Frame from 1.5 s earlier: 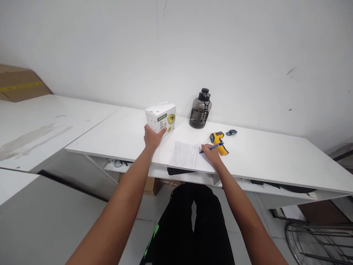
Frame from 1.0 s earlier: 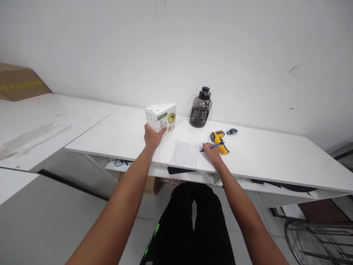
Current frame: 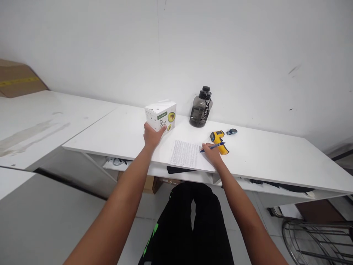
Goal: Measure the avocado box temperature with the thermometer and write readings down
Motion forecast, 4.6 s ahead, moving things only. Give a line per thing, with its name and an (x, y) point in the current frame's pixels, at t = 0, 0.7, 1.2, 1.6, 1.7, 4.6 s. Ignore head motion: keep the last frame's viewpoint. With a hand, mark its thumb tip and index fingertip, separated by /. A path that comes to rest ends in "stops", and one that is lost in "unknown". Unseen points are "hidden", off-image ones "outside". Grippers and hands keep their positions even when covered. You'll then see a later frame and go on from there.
white avocado meal box: (161, 117) (161, 117) (161, 116) (161, 117) (161, 117) (192, 231)
blue pen: (212, 147) (213, 148) (195, 143) (194, 144) (194, 144) (197, 144)
yellow infrared thermometer: (219, 141) (219, 141) (219, 141) (219, 141) (219, 141) outside
left hand: (165, 127)/(151, 123) (165, 127)/(152, 123) (166, 127)/(152, 123) (166, 127)/(152, 123) (166, 127)/(152, 123) (187, 262)/(173, 225)
right hand: (203, 144)/(202, 151) (204, 141)/(203, 142) (205, 146)/(202, 139) (206, 146)/(204, 138) (206, 146)/(204, 138) outside

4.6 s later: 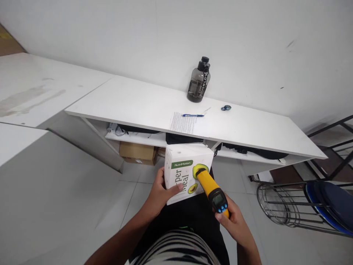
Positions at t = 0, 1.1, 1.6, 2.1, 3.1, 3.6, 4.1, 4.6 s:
white avocado meal box: (187, 171) (187, 172) (178, 171) (172, 162) (162, 92) (162, 88) stops
blue pen: (192, 116) (192, 116) (192, 116) (192, 116) (192, 116) (192, 116) (202, 122) (206, 117)
yellow infrared thermometer: (212, 191) (210, 187) hidden hidden (214, 111) stops
left hand: (184, 184)/(172, 170) (184, 182)/(173, 170) (175, 175)/(166, 169) (166, 165)/(161, 160) (164, 102)/(151, 97) (164, 102)/(149, 92) (164, 101)/(150, 93) (164, 101)/(151, 94)
right hand: (214, 210)/(211, 203) (210, 204)/(205, 187) unknown

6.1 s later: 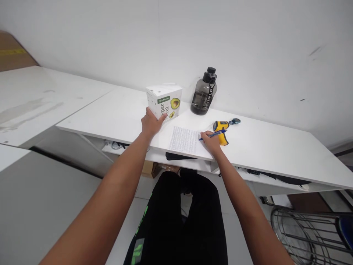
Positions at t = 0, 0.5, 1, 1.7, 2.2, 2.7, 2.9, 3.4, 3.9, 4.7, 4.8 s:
blue pen: (212, 135) (214, 135) (215, 135) (215, 136) (195, 135) (194, 134) stops
right hand: (201, 132)/(205, 139) (202, 132)/(206, 139) (204, 131)/(207, 138) (205, 127)/(203, 134) (204, 133)/(202, 127) (205, 133)/(201, 127) (204, 133)/(201, 128) (204, 133)/(201, 130) (202, 135)/(203, 123) (215, 134)/(225, 129) (215, 135)/(226, 131)

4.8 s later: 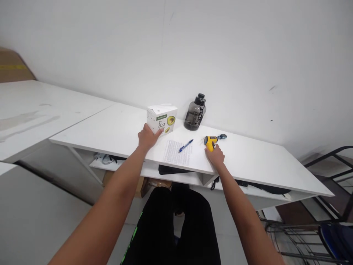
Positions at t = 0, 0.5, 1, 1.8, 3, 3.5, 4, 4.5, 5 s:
white avocado meal box: (162, 120) (146, 135) (190, 194) (195, 203) (140, 126) (141, 124) (142, 124) (142, 125) (148, 122)
yellow infrared thermometer: (210, 143) (247, 191) (226, 245) (233, 262) hidden hidden hidden (227, 170) (213, 146)
left hand: (162, 129)/(149, 124) (142, 137)/(136, 136) (176, 210)/(162, 189) (181, 227)/(164, 195) (144, 137)/(130, 131) (146, 139)/(128, 133) (146, 139)/(128, 133) (146, 139)/(129, 133) (151, 135)/(135, 131)
right hand: (206, 148)/(215, 144) (242, 211)/(239, 199) outside/(220, 264) outside/(219, 254) unknown

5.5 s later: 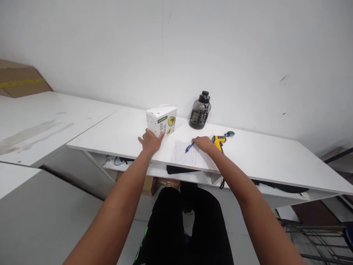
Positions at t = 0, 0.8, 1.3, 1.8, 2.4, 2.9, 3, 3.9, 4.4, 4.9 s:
blue pen: (190, 146) (211, 148) (211, 148) (211, 149) (211, 148) (212, 148) (213, 148) (211, 148) (213, 147) (197, 151)
right hand: (200, 143)/(194, 141) (200, 146)/(204, 153) (200, 147)/(203, 153) (200, 147)/(204, 153) (201, 146)/(205, 153) (202, 146)/(205, 153) (203, 145)/(205, 152) (202, 146)/(205, 152) (204, 144)/(206, 151) (203, 147)/(201, 141)

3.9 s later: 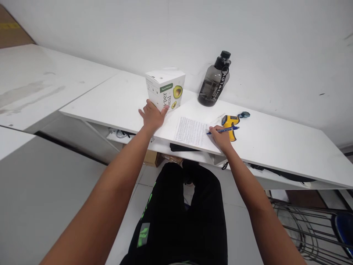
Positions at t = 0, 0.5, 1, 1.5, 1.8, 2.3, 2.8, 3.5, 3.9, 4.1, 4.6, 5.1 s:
white avocado meal box: (166, 90) (166, 90) (166, 92) (164, 93) (164, 93) (165, 93) (163, 93) (165, 123) (187, 180) (192, 187) (186, 183) (155, 97)
blue pen: (223, 130) (225, 130) (204, 132) stops
yellow infrared thermometer: (230, 124) (230, 124) (230, 124) (231, 124) (230, 122) (239, 126) (239, 128) (250, 158) (234, 227) (236, 243) (236, 241) (271, 182)
right hand: (210, 127)/(213, 134) (212, 125)/(213, 133) (210, 128)/(209, 121) (222, 127)/(224, 119) (220, 129)/(226, 123) (237, 135)/(240, 128) (238, 136)/(242, 129) (238, 169)/(238, 161) (233, 257)/(229, 242) outside/(225, 246) outside/(226, 247) (245, 181)/(248, 170)

